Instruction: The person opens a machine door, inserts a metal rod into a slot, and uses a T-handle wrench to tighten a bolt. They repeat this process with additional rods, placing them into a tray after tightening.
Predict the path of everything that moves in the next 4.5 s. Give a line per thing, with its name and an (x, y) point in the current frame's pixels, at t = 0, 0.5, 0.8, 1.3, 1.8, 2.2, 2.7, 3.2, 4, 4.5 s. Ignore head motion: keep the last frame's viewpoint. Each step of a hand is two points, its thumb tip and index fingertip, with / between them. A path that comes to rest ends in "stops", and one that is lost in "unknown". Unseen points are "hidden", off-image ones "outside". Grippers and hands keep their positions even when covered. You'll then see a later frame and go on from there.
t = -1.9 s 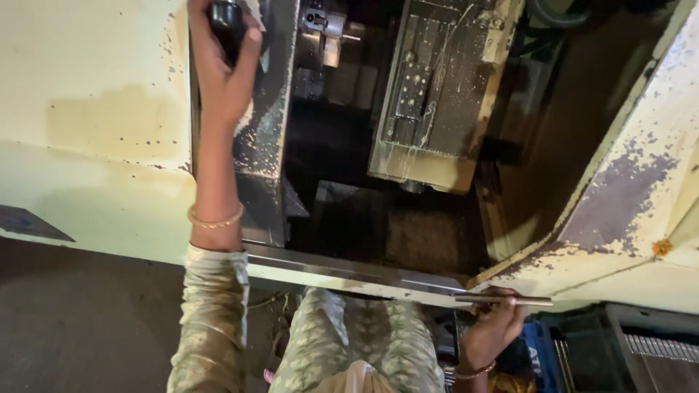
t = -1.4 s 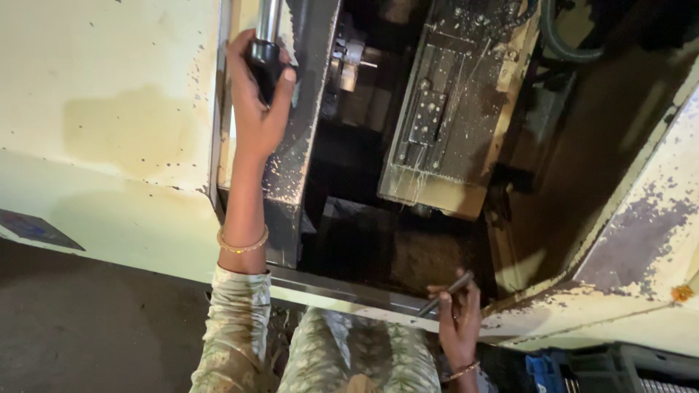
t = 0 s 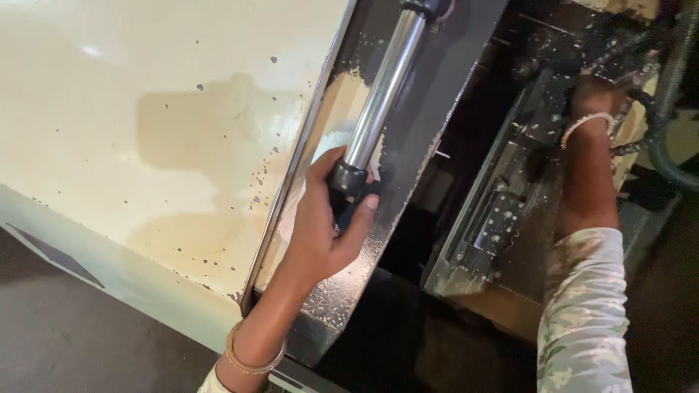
dark sliding machine door with handle: (371, 175) (367, 174) (361, 172) (353, 180) (352, 201) (353, 203) (356, 205) (356, 209) (366, 211) (366, 213)
steel rod with machined tip: (442, 155) (442, 155) (442, 155) (442, 155) (442, 155) (442, 155) (440, 159) (457, 165) (467, 167) (467, 172)
left hand: (371, 200)/(341, 149) (370, 199)/(341, 146) (367, 201)/(339, 148) (361, 202)/(334, 152) (358, 207)/(332, 158) (359, 211)/(333, 163) (359, 212)/(333, 164) (361, 212)/(338, 166) (370, 209)/(348, 164) (369, 211)/(346, 165)
right hand: (581, 75)/(592, 84) (578, 67)/(584, 72) (576, 66)/(585, 79) (571, 67)/(577, 83) (454, 145)/(449, 156) (443, 149)/(430, 151) (435, 149)/(418, 149) (468, 162)/(449, 153) (474, 159)/(462, 158) (475, 161)/(462, 149)

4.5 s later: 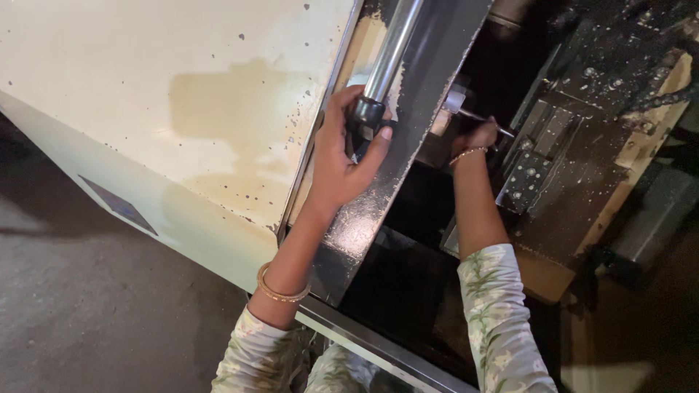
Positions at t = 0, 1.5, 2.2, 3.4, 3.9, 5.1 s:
dark sliding machine door with handle: (382, 131) (373, 136) (360, 150) (360, 136) (359, 136) (350, 145)
steel rod: hidden (481, 117) (465, 114) (466, 106) (450, 104) (444, 116)
steel rod with machined tip: (486, 122) (489, 113) (487, 118) (488, 120) (461, 115) (452, 117)
left hand: (385, 130)/(365, 88) (376, 125)/(355, 88) (373, 126)/(349, 90) (374, 122)/(349, 89) (371, 124)/(347, 90) (366, 131)/(342, 93)
right hand: (495, 113)/(483, 102) (491, 108)/(482, 112) (481, 126)/(484, 116) (483, 126)/(492, 121) (462, 119)/(464, 116) (451, 124)/(469, 112)

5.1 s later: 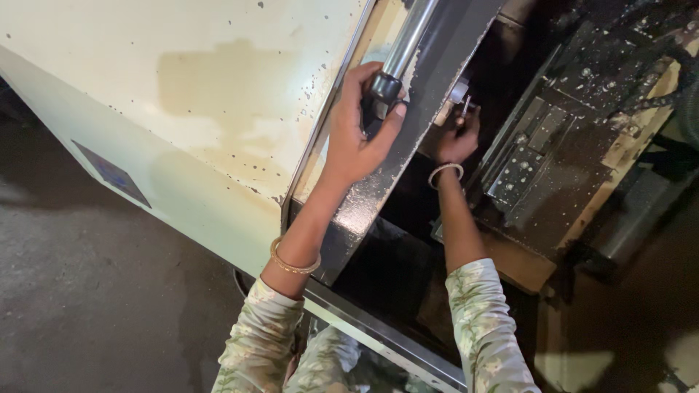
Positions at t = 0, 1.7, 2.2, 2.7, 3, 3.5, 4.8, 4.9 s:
dark sliding machine door with handle: (382, 120) (341, 183) (349, 189) (358, 196) (363, 200) (395, 156) (399, 139) (400, 138)
steel rod: (467, 104) (472, 138) (472, 138) hidden hidden hidden hidden hidden
steel rod with machined tip: (465, 110) (428, 340) outside outside (565, 389) (637, 185) (645, 109) (645, 111)
left hand: (399, 108)/(381, 67) (391, 97)/(368, 72) unknown
right hand: (459, 119)/(476, 109) (430, 345)/(424, 333) outside outside (547, 392)/(551, 376) (628, 159)/(618, 172) (636, 91)/(628, 98) (633, 95)/(629, 98)

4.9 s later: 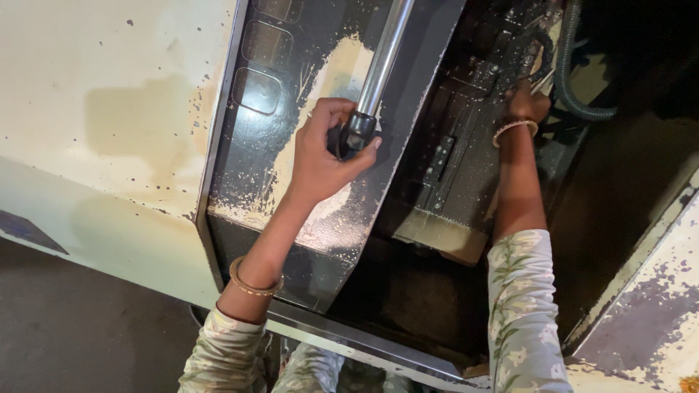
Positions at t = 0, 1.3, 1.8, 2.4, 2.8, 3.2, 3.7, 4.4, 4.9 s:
dark sliding machine door with handle: (317, 147) (313, 154) (305, 165) (285, 189) (288, 195) (304, 197) (328, 199) (392, 214) (412, 225)
steel rod with machined tip: (533, 93) (505, 144) (432, 221) (434, 325) (452, 357) (461, 389) outside outside outside
left hand: (377, 142)/(352, 108) (378, 142)/(353, 110) (380, 143)/(356, 112) (371, 143)/(348, 116) (383, 132)/(355, 105) (432, 156)/(400, 114) (503, 191)/(478, 148) (623, 254)/(638, 204) (646, 271)/(675, 233)
right hand: (521, 80)/(520, 83) (506, 124)/(507, 122) (425, 229)/(425, 220) (429, 332)/(430, 317) (446, 369)/(445, 354) outside/(452, 385) outside outside outside

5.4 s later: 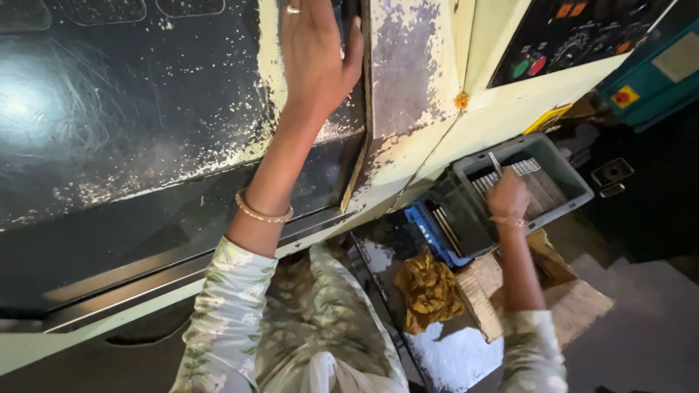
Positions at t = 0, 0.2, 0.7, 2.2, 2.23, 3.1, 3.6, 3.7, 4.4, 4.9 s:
steel rod with machined tip: (499, 169) (487, 175) (493, 187) (502, 183) (500, 184) (381, 256) (346, 272) (345, 272) (415, 264) (404, 260)
small dark metal gauge: hidden hidden hidden (386, 247) (386, 244) (328, 251) (330, 259) (330, 260) (368, 244) (394, 248)
left hand: (354, 21)/(331, 1) (355, 24)/(333, 4) (362, 26)/(338, 3) (387, 247)/(383, 240) (385, 245)/(383, 238) (313, 233)/(326, 244) (314, 238)/(326, 249) (314, 238)/(327, 250) (361, 219)/(369, 234) (385, 224)/(391, 241)
right hand: (493, 184)/(502, 177) (484, 185)/(489, 177) (483, 190)/(493, 185) (491, 185)/(499, 178) (492, 184)/(498, 177) (382, 256)/(381, 250) (352, 270)/(348, 266) (352, 271)/(347, 266) (410, 257)/(403, 262) (411, 259)/(404, 256)

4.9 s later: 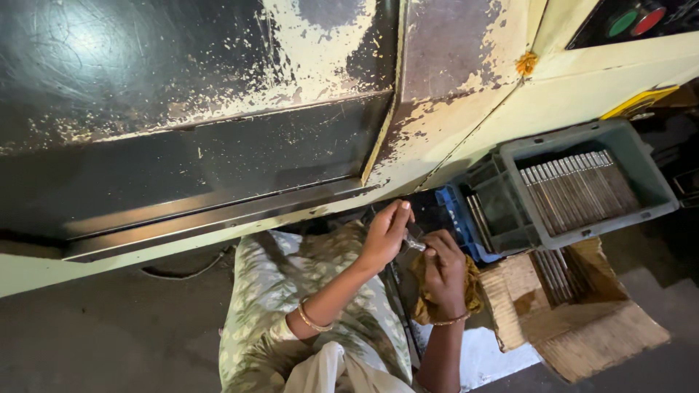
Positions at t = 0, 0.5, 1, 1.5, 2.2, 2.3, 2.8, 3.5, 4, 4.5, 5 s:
steel rod with machined tip: (421, 247) (417, 254) (424, 256) (465, 262) (615, 193) (615, 193) (625, 182) stops
small dark metal gauge: (412, 231) (417, 240) (423, 242) (375, 211) (245, 263) (245, 263) (318, 267) (314, 274) (321, 275) (350, 260) (357, 255)
crumpled yellow-brown rag: (450, 293) (450, 293) (450, 293) (450, 293) (450, 293) (450, 293) (450, 293) (442, 230) (417, 210) (413, 211) (419, 210)
left hand: (407, 203)/(411, 222) (412, 215)/(413, 230) (420, 216)/(419, 231) (367, 186)/(374, 202) (233, 246)/(242, 252) (232, 246)/(242, 252) (311, 254)/(317, 258) (307, 262)/(312, 263) (315, 265)/(318, 264) (352, 253)/(351, 248) (368, 245)/(364, 238)
right hand: (428, 246)/(422, 243) (423, 247)/(417, 243) (430, 252)/(426, 252) (474, 262)/(465, 259) (616, 182)/(617, 173) (615, 186)/(613, 173) (467, 259)/(473, 240) (418, 222)/(426, 206) (381, 203)/(392, 197) stops

